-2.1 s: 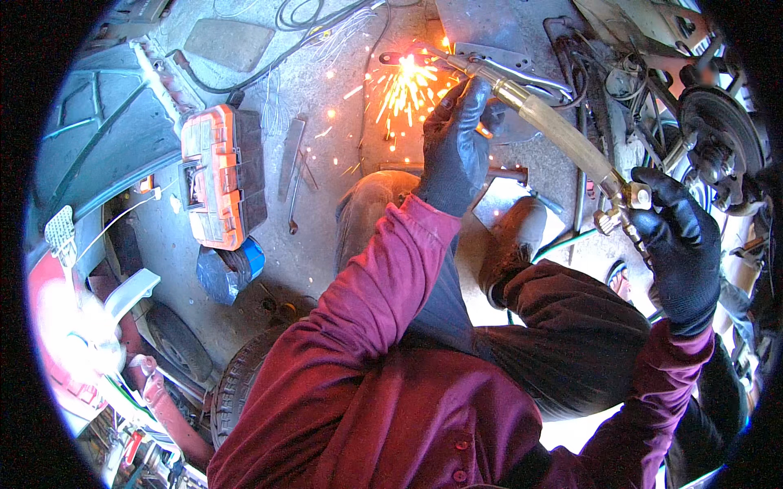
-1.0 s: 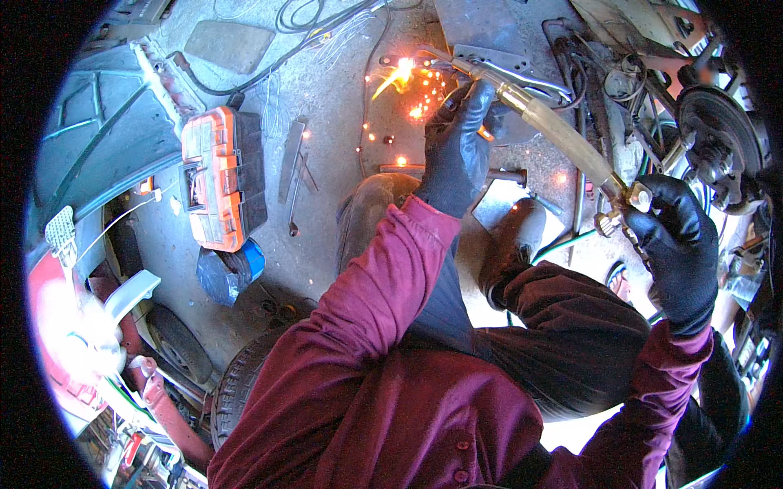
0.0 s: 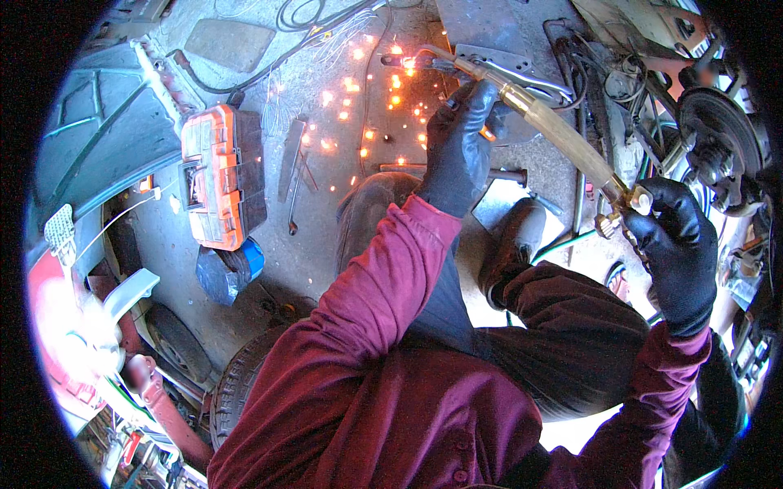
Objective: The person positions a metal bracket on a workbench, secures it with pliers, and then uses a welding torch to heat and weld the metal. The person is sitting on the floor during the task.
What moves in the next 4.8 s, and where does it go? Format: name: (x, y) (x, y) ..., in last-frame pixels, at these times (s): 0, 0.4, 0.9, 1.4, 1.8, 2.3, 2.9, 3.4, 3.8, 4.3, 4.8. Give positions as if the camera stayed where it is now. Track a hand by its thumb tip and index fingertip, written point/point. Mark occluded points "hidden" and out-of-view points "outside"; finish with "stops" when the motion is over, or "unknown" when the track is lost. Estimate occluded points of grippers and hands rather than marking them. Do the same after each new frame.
brass welding torch: (549, 127) (550, 127) (545, 126) (546, 123) (494, 128) (408, 144) (352, 146) (379, 129) (438, 113) (469, 93) (473, 110)
silver locking pliers: (513, 77) (513, 77) (513, 77) (513, 77) (513, 77) (513, 77) (492, 67) (506, 69) (547, 58) (560, 66) (453, 66)
small metal bracket: (405, 61) (405, 61) (405, 61) (405, 61) (405, 61) (405, 61) (421, 56) (436, 43) (476, 3) (495, 15) (372, 16)
orange lighter: (487, 134) (488, 136) (482, 132) (497, 151) (465, 163) (424, 181) (367, 175) (389, 157) (441, 145) (446, 147) (453, 151)
left hand: (480, 91)/(489, 80) (479, 93)/(487, 83) (472, 87)/(483, 80) (499, 101)/(509, 100) (507, 132)/(510, 141) (394, 123)/(428, 134) (328, 136)/(349, 135) (364, 117)/(378, 122) (431, 97)/(442, 114) (471, 80)/(462, 112) (450, 97)/(469, 103)
right hand: (632, 221)/(639, 192) (633, 220)/(638, 193) (625, 215)/(629, 192) (629, 217)/(634, 184) (566, 241)/(575, 178) (500, 208)/(496, 163) (523, 88)/(532, 54) (532, 88)/(537, 82) (572, 86)/(575, 82) (586, 99)/(588, 93) (505, 101)/(499, 94)

